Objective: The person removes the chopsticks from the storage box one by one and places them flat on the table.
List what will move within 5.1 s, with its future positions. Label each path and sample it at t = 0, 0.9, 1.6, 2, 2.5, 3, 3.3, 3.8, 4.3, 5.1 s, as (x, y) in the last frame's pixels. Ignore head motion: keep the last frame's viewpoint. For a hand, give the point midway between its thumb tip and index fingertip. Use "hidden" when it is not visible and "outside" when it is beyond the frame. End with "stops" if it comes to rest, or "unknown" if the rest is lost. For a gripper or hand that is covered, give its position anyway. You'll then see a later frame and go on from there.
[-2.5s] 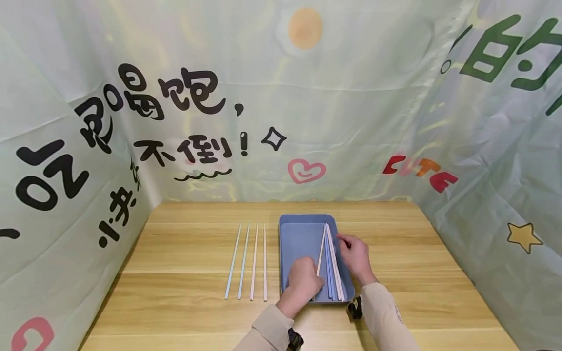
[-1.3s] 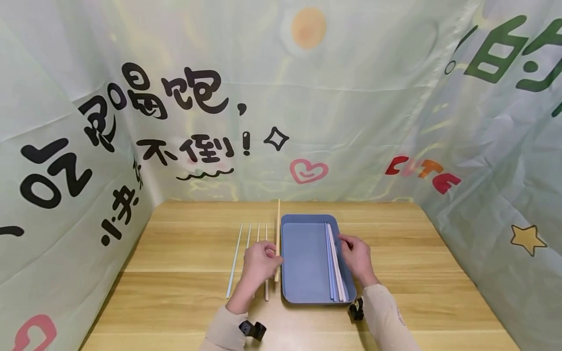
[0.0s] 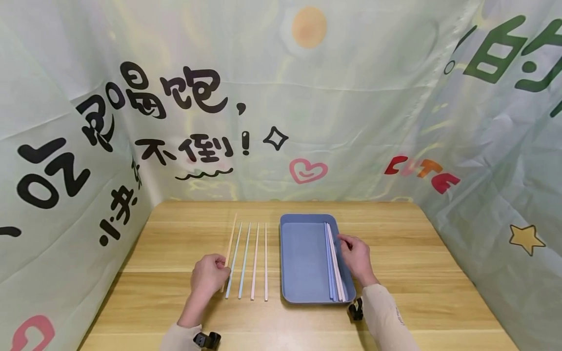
left hand: (230, 268) (226, 273) (230, 266) (241, 263) (251, 258) (273, 250) (286, 250) (307, 257) (327, 265) (333, 271)

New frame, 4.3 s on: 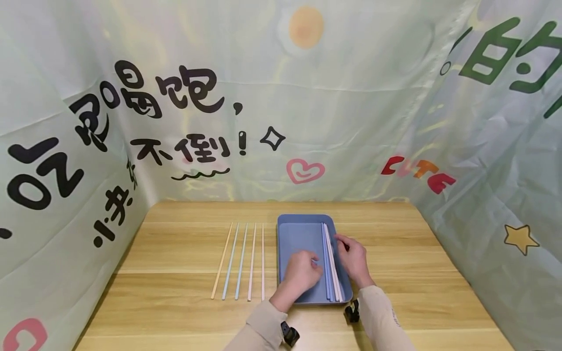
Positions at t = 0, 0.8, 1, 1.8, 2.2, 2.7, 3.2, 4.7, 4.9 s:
periwinkle blue chopstick: (325, 262) (325, 262) (323, 263) (317, 261) (298, 251) (256, 247) (228, 250) (213, 259) (213, 259)
left hand: (324, 266) (330, 271) (329, 270) (325, 276) (305, 260) (261, 255) (232, 259) (213, 269) (215, 266)

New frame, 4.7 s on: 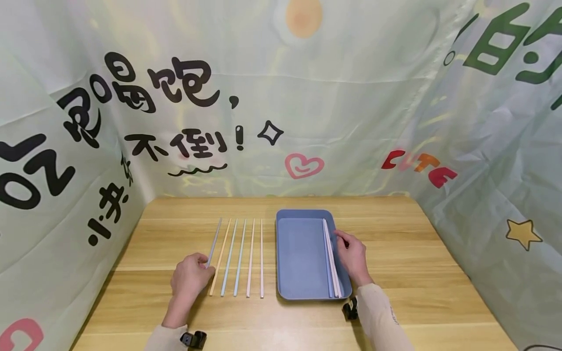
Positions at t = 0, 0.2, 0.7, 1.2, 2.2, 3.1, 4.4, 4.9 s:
periwinkle blue chopstick: (328, 258) (328, 258) (328, 258) (328, 258) (328, 258) (325, 259) (319, 253) (296, 240)
left hand: (212, 266) (213, 263) (240, 248) (280, 248) (327, 267) (330, 273) (326, 272) (302, 256)

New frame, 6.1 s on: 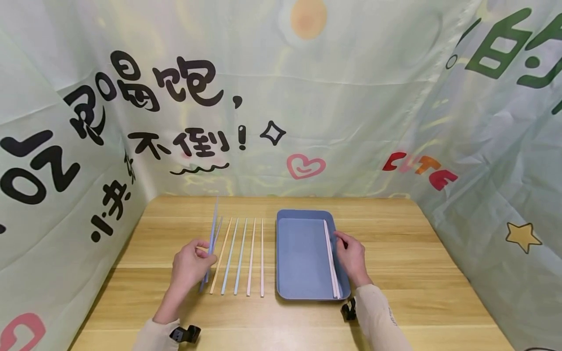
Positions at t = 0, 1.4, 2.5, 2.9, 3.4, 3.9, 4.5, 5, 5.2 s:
periwinkle blue chopstick: (212, 242) (200, 253) stops
left hand: (214, 255) (200, 269) (264, 239) (300, 249) (328, 266) (334, 269) (334, 269) (329, 275) (329, 276)

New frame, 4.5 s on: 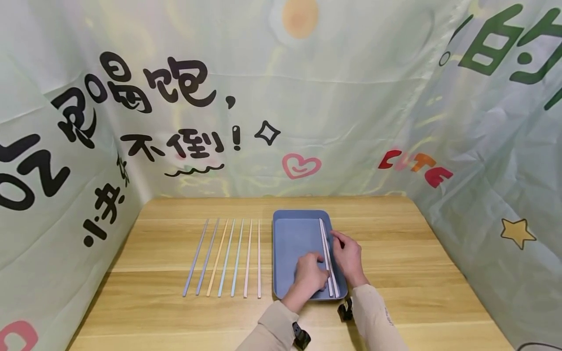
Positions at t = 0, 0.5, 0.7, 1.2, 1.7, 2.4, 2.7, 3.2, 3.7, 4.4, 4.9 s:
pale pink chopstick: (326, 257) (321, 258) (320, 257) (315, 249) (308, 247) (279, 235) (263, 233) (235, 229) (203, 237) (179, 253) (183, 256)
left hand: (331, 268) (326, 275) (326, 276) (322, 268) (307, 259) (280, 242) (264, 244) (231, 249) (200, 256) (176, 267) (179, 270)

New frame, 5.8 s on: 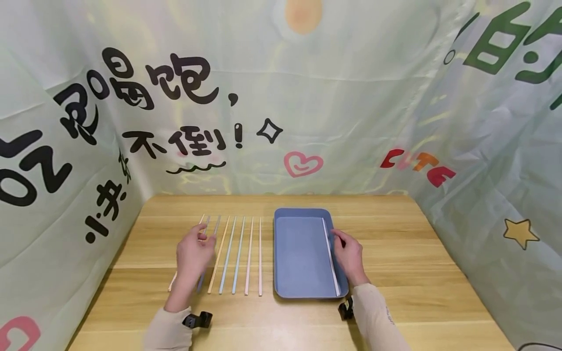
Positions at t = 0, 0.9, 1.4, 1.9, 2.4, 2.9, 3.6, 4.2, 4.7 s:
pale pink chopstick: (330, 256) (330, 256) (330, 256) (330, 256) (331, 257) (329, 257) (319, 249) (295, 234) (262, 232)
left hand: (213, 233) (276, 238) (308, 250) (328, 259) (336, 271) (337, 275) (327, 268) (303, 255) (266, 249)

